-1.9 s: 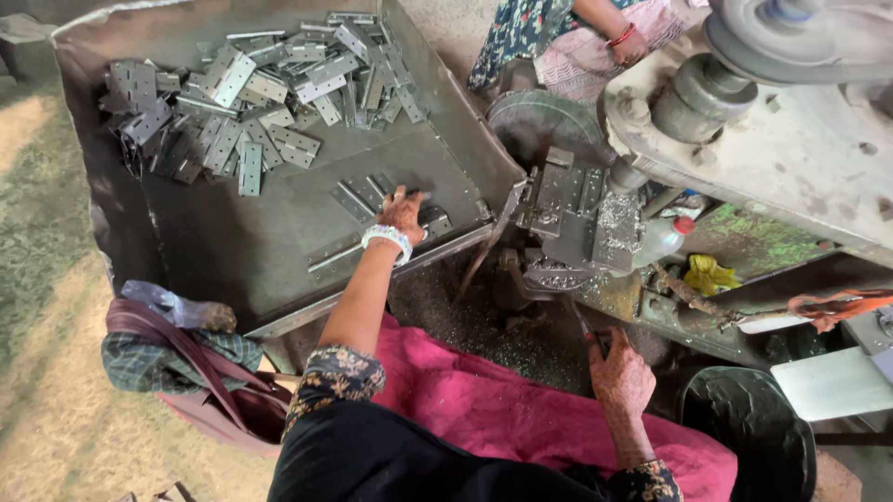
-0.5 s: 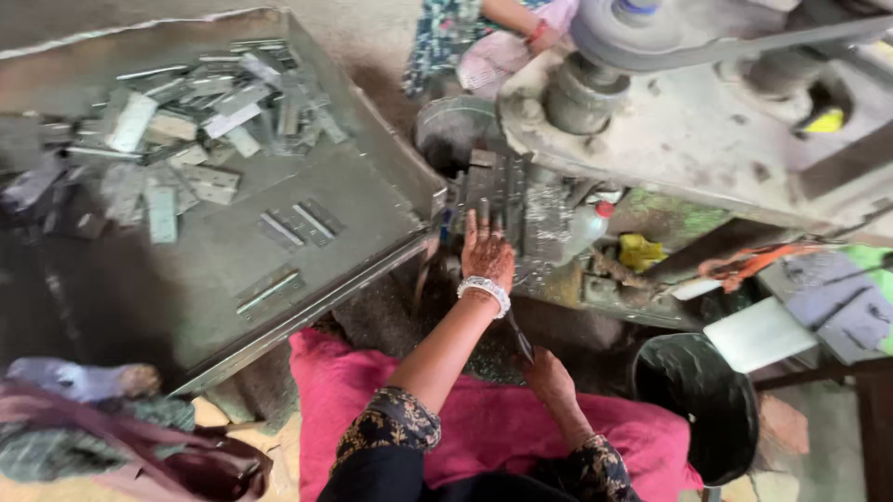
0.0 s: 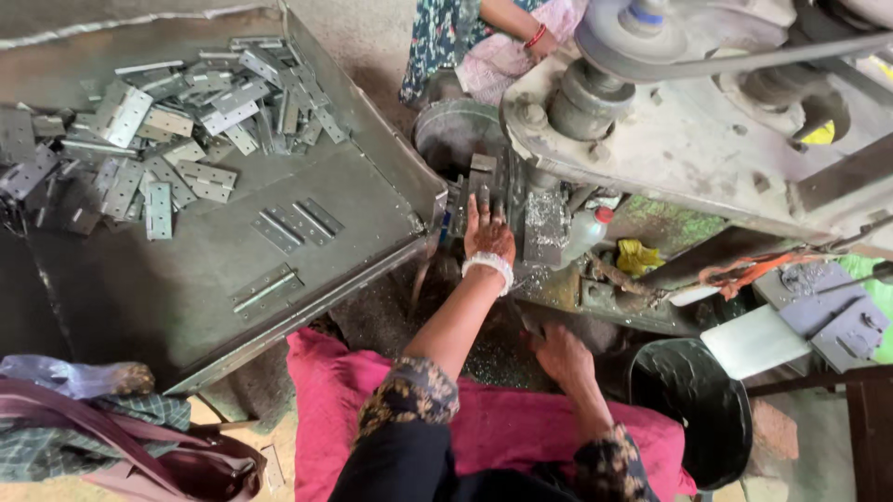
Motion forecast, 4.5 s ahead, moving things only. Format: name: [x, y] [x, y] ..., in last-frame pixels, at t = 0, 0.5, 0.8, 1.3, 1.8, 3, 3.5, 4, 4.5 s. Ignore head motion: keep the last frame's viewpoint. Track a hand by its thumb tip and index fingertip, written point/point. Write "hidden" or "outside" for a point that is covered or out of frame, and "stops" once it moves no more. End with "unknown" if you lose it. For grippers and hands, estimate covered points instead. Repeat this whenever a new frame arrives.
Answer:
metal press lever handle: [527, 326] [518, 341] [525, 323] [546, 307] [530, 309] [520, 327] [524, 336] [555, 311] [539, 309]
steel hinge: [495, 204] [500, 195] [501, 203] [508, 212] [501, 219] [509, 198] [510, 187] stops
left hand: [502, 238]/[501, 220] [507, 231]/[504, 219] [504, 242]/[501, 229] [531, 235]/[523, 235] [512, 246]/[506, 240] [499, 233]/[496, 222] [484, 240]/[482, 221] [375, 230]/[352, 212] [294, 302]/[265, 255]
right hand: [526, 348]/[543, 346] [524, 346]/[539, 350] [532, 333]/[554, 311] [555, 295]/[573, 285] [532, 314]/[549, 319] [528, 331]/[538, 337] [532, 339]/[560, 329] [563, 280]/[596, 271] [548, 291]/[575, 284]

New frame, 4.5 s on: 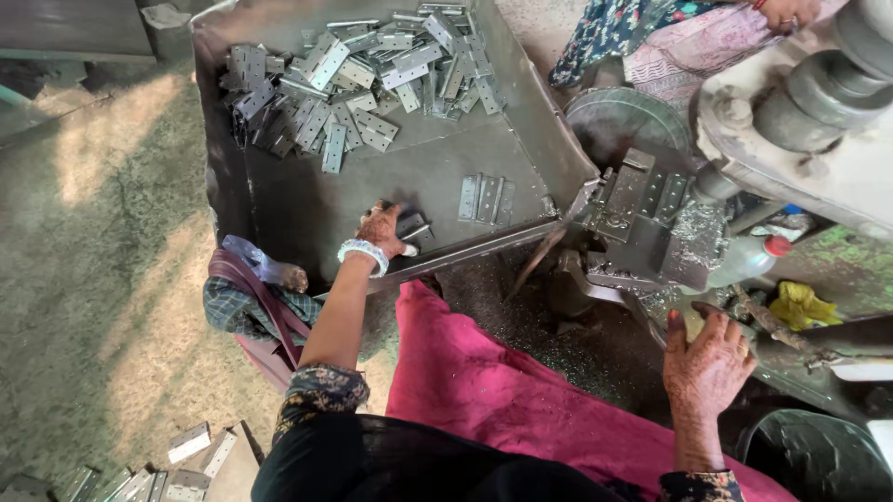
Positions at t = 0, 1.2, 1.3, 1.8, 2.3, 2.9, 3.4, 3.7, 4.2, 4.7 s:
metal press lever handle: [656, 329] [621, 353] [625, 345] [637, 331] [619, 360] [630, 349] [652, 332] [642, 320] [626, 351] [617, 367]
steel hinge: [406, 233] [627, 226] [631, 225] [637, 214] [644, 201] [642, 202] [656, 227] [633, 242] [643, 226] [641, 230]
left hand: [414, 255]/[400, 207] [627, 262]/[626, 252] [626, 260]/[623, 245] [635, 249]/[631, 239] [635, 241]/[635, 231] [635, 238]/[639, 225] [669, 246]/[665, 238] [630, 270]/[621, 260] [634, 244]/[628, 228] [631, 260]/[625, 253]
right hand: [672, 313]/[708, 315] [617, 354]/[636, 367] [623, 349]/[641, 358] [638, 354]/[645, 347] [627, 352]/[634, 379] [637, 345]/[651, 359] [662, 324]/[679, 331] [642, 322]/[663, 328] [626, 358]/[643, 368] [625, 352]/[637, 367]

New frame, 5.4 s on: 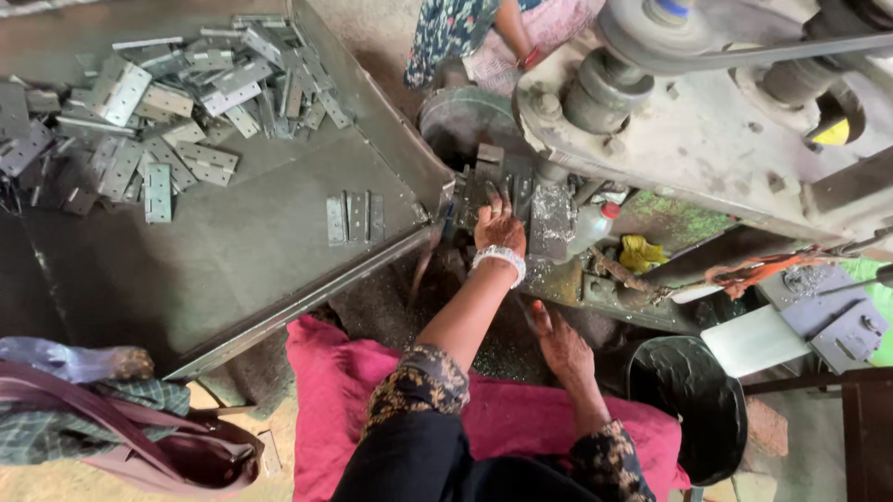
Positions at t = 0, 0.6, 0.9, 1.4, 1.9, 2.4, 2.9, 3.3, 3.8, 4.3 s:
metal press lever handle: [530, 312] [518, 337] [521, 335] [521, 338] [544, 320] [543, 315] [537, 310] [530, 308] [524, 304] [515, 310]
steel hinge: [505, 195] [509, 194] [516, 183] stops
steel hinge: [340, 219] [340, 219] [340, 219] [340, 219] [341, 214] [333, 214] [325, 201] [286, 219] [380, 222] [493, 232]
steel hinge: [367, 218] [367, 218] [367, 218] [367, 218] [367, 211] [360, 217] [344, 222] [305, 261] stops
left hand: [511, 232]/[505, 222] [503, 227]/[500, 208] [513, 213]/[509, 194] [508, 211]/[504, 193] [390, 219]/[348, 199] [364, 230]/[340, 209] [366, 218]/[354, 192] [326, 226]/[301, 208] [380, 222]/[375, 213] [507, 268]/[488, 265]
right hand: [531, 325]/[544, 326] [516, 333]/[529, 345] [529, 334]/[533, 312] [531, 340]/[524, 311] [557, 296]/[569, 287] [557, 300]/[564, 296] [547, 306]/[561, 300] [539, 308]/[556, 302] [524, 308]/[546, 299] [509, 319]/[531, 307]

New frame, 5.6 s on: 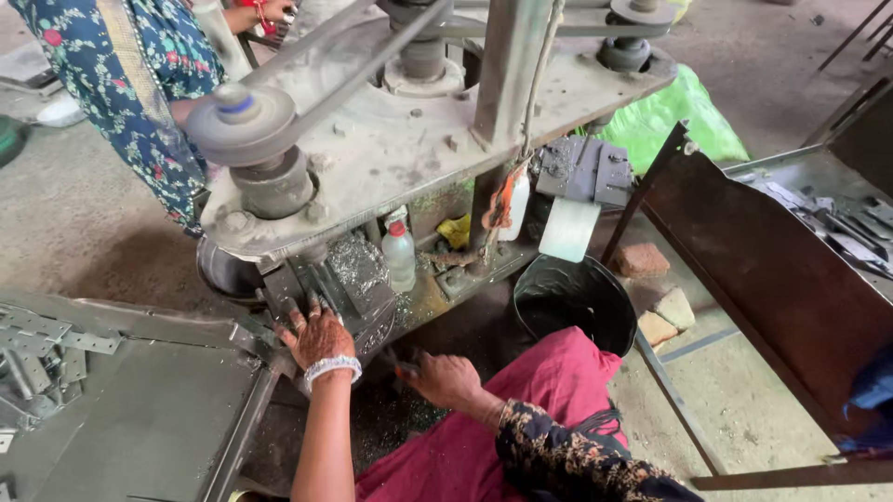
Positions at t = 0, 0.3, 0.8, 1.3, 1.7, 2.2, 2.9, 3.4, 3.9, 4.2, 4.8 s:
metal press lever handle: [399, 367] [420, 377] [431, 370] [411, 348] [411, 348] [435, 367] [420, 339] [419, 348] [433, 345] [423, 340] [415, 339]
steel hinge: [315, 290] [311, 300] [311, 273] [336, 308] [333, 312] [329, 298] [323, 280] [317, 267] stops
steel hinge: outside outside outside outside outside outside outside outside outside [132, 499] [235, 400]
left hand: [334, 318]/[323, 300] [333, 305]/[321, 290] [337, 291]/[326, 277] [357, 315]/[343, 288] [362, 316]/[347, 314] [361, 315]/[350, 304] [349, 301]/[340, 289] [349, 291]/[336, 283] [290, 375]/[284, 370] [199, 443]/[172, 441] [275, 368]/[264, 367]
right hand: [403, 369]/[428, 368] [421, 388]/[442, 390] [440, 384]/[443, 372] [404, 335]/[418, 313] [408, 349]/[425, 324] [433, 378]/[448, 360] [436, 348]/[434, 334] [439, 355]/[423, 338] [430, 334]/[439, 316] [415, 318]/[426, 299] [415, 338]/[430, 316]

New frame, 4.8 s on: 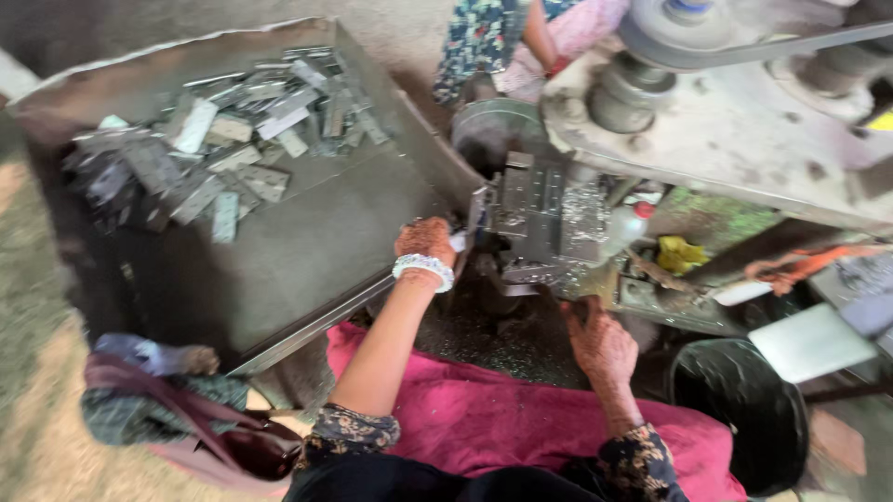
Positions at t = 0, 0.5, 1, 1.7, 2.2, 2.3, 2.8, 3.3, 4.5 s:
metal press lever handle: [562, 307] [551, 312] [555, 319] [551, 339] [553, 336] [558, 316] [570, 313] [576, 309] [552, 332]
steel hinge: [449, 237] [528, 228] [531, 225] [534, 210] [535, 198] [535, 195] [530, 232] [542, 223] [536, 219]
left hand: [451, 238]/[444, 231] [548, 256]/[532, 225] [539, 258]/[533, 250] [534, 242]/[535, 219] [537, 233]/[535, 215] [540, 228]/[538, 203] [527, 260]/[530, 241] [558, 241]/[549, 254] [538, 251]/[534, 239]
right hand: [565, 307]/[589, 301] [551, 318]/[573, 310] [559, 330]/[574, 332] [548, 340]/[567, 345] [554, 334]/[574, 332] [561, 329]/[573, 314] [577, 294]/[599, 285] [585, 281]/[602, 281] [556, 332]/[570, 346]

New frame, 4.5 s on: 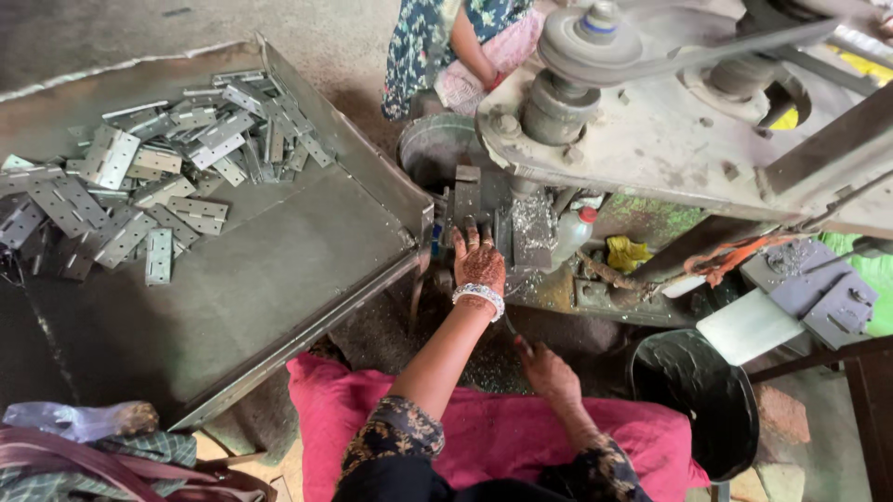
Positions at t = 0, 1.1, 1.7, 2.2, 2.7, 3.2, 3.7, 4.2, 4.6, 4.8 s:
metal press lever handle: [516, 339] [518, 351] [550, 309] [574, 310] [580, 319] [577, 323] [539, 313] [566, 330] [543, 320] [532, 316]
steel hinge: [488, 230] [493, 200] stops
shiny bluish folded hinge: [159, 255] [159, 255] [159, 255] [160, 254] [317, 331] [317, 331] hidden hidden hidden hidden
dull grey steel hinge: [199, 215] [199, 215] [199, 215] [199, 215] [235, 218] [299, 262] hidden hidden hidden hidden
bunch of steel hinges: hidden hidden [55, 225] [55, 225] [55, 225] [92, 220] [307, 259] [337, 272] stops
left hand: [495, 261]/[490, 249] [497, 236]/[491, 221] [268, 238]/[249, 230] [250, 260]/[205, 236] [279, 214]/[248, 219] [159, 234]/[72, 225] [327, 281]/[292, 288] [266, 208]/[232, 182] [311, 276]/[292, 255] [310, 240]/[291, 243]
right hand: [520, 338]/[535, 350] [524, 352]/[536, 351] [563, 314]/[576, 303] [590, 313]/[606, 315] [594, 322]/[613, 313] [593, 325]/[600, 315] [548, 318]/[569, 310] [574, 336]/[586, 313] [548, 333]/[568, 311] [536, 328]/[558, 316]

